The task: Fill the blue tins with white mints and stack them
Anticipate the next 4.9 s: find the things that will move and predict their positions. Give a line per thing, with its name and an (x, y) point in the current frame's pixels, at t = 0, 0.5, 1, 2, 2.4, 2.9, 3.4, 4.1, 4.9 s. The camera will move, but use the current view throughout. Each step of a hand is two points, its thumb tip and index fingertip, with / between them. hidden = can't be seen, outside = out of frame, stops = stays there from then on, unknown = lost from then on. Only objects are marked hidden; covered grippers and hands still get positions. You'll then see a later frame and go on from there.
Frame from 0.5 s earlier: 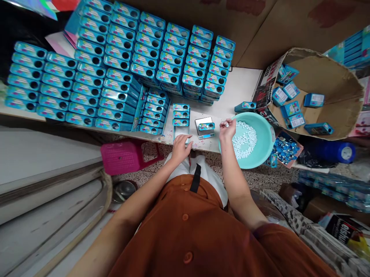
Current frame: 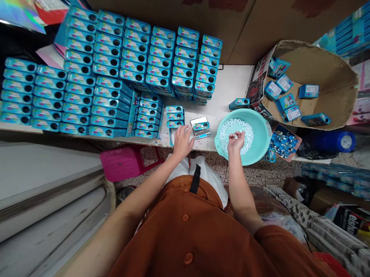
blue mint tin: (201, 126) (203, 127) (203, 127) (172, 126) (175, 130) stops
blue mint tin: (239, 103) (239, 103) (239, 103) (239, 103) (239, 103) (242, 100) (220, 112) (199, 129) (199, 125)
left hand: (195, 138)/(193, 128) (211, 140)/(207, 125) (204, 131)/(204, 125) (174, 133)/(178, 121) (198, 131)/(200, 116) (234, 102)/(239, 96) (221, 114)/(220, 108) (199, 133)/(198, 126) (184, 173)/(180, 167)
right hand: (246, 131)/(238, 134) (249, 137)/(242, 140) (237, 140)/(234, 142) (181, 150)/(181, 145) (190, 150)/(189, 144) unknown

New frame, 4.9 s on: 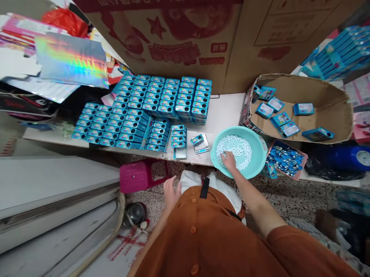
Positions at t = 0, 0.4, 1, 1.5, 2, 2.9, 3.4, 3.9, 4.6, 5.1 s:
left hand: (179, 183)/(177, 177) (177, 182)/(176, 176) (177, 179)/(178, 176) (172, 178)/(174, 175) (165, 175)/(167, 173) (163, 171)/(165, 170) (162, 171)/(165, 170) (165, 170)/(167, 170) (175, 165)/(176, 163) (199, 142)/(197, 136)
right hand: (222, 155)/(223, 153) (217, 154)/(219, 160) (229, 146)/(228, 149) (216, 124)/(211, 130) (208, 122)/(204, 129) (206, 123)/(202, 130) (205, 123)/(201, 132) (222, 129)/(218, 135) (232, 141)/(229, 143) (230, 154)/(230, 154)

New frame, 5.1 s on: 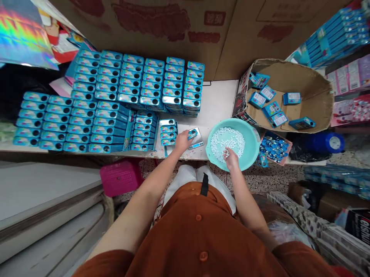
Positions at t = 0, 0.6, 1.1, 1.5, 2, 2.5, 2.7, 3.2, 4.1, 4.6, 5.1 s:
blue mint tin: (192, 134) (216, 142) (195, 136) (194, 133) (196, 136) (196, 136) (197, 135) (179, 156) (167, 144) (171, 147) (171, 147)
left hand: (194, 138)/(191, 131) (214, 146)/(215, 139) (198, 141)/(191, 136) (196, 137)/(192, 128) (186, 149)/(179, 138) (188, 146)/(183, 136) (198, 139)/(193, 128) (179, 160)/(181, 152) (172, 151)/(171, 139) (212, 146)/(212, 134) (258, 108)/(265, 97)
right hand: (227, 148)/(226, 148) (241, 151)/(239, 151) (238, 151)/(236, 152) (232, 156)/(230, 156) (229, 159)/(227, 158) (230, 160)/(227, 158) (230, 161)/(228, 159) (226, 160)/(224, 159) (218, 170)/(216, 169) (233, 158)/(230, 157) unknown

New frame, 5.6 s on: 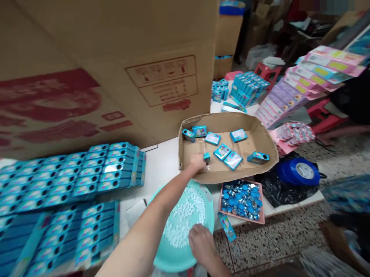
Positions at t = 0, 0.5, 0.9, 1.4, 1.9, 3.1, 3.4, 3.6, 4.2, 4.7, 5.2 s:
blue mint tin: (205, 159) (141, 269) outside outside (118, 269) (157, 249) (160, 251) (161, 251) (163, 253) (121, 267) (126, 262)
left hand: (204, 164)/(203, 155) (139, 276)/(136, 263) outside outside outside/(109, 269) (150, 272)/(152, 252) (150, 270)/(153, 251) (150, 272)/(154, 253) (154, 274)/(155, 254) outside/(115, 264) outside/(121, 257)
right hand: (193, 236)/(191, 238) (175, 208)/(173, 200) (163, 240)/(159, 223) (165, 240)/(170, 237) (169, 227)/(171, 237) (164, 239)/(156, 252) (166, 238)/(156, 255) (166, 239)/(155, 257) (181, 235)/(165, 247) (187, 221)/(193, 214) (165, 246)/(173, 247)

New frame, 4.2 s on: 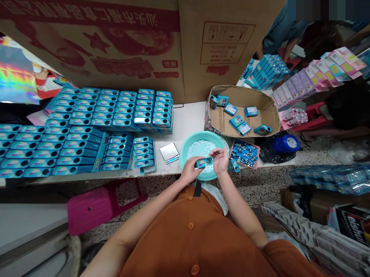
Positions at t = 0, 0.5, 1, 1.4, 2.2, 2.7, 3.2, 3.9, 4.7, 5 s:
blue mint tin: (203, 162) (181, 163) (183, 161) (189, 161) (203, 162) (204, 161) (206, 158) (208, 160) (206, 158) (195, 160)
left hand: (203, 167)/(204, 158) (186, 166)/(180, 159) (188, 163)/(182, 157) (194, 164)/(189, 157) (203, 166)/(205, 157) (206, 165)/(205, 156) (207, 164)/(208, 154) (211, 163)/(208, 154) (210, 163)/(208, 155) (198, 163)/(195, 156)
right hand: (225, 147)/(214, 152) (207, 159)/(210, 157) (194, 169)/(198, 171) (205, 150)/(205, 155) (216, 143)/(214, 152) (218, 143)/(214, 151) (220, 142)/(214, 150) (225, 141)/(215, 148) (221, 147)/(212, 149) (220, 148)/(211, 147)

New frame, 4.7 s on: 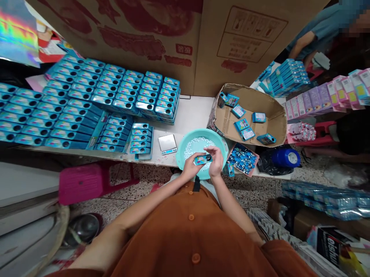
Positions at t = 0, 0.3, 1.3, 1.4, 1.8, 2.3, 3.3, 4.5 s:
blue mint tin: (202, 159) (191, 159) (166, 140) stops
left hand: (205, 165)/(206, 157) (194, 163)/(192, 155) (158, 157)/(151, 147) (153, 165)/(147, 156) (146, 189)/(140, 184) (158, 197)/(154, 193) (145, 179)/(146, 176) (113, 177)/(116, 175)
right hand: (221, 153)/(211, 152) (219, 153)/(211, 150) (199, 163)/(199, 164) (195, 161)/(195, 161) (185, 159)/(185, 157) (189, 159)/(190, 165) (193, 142)/(191, 148) (177, 122)/(172, 130)

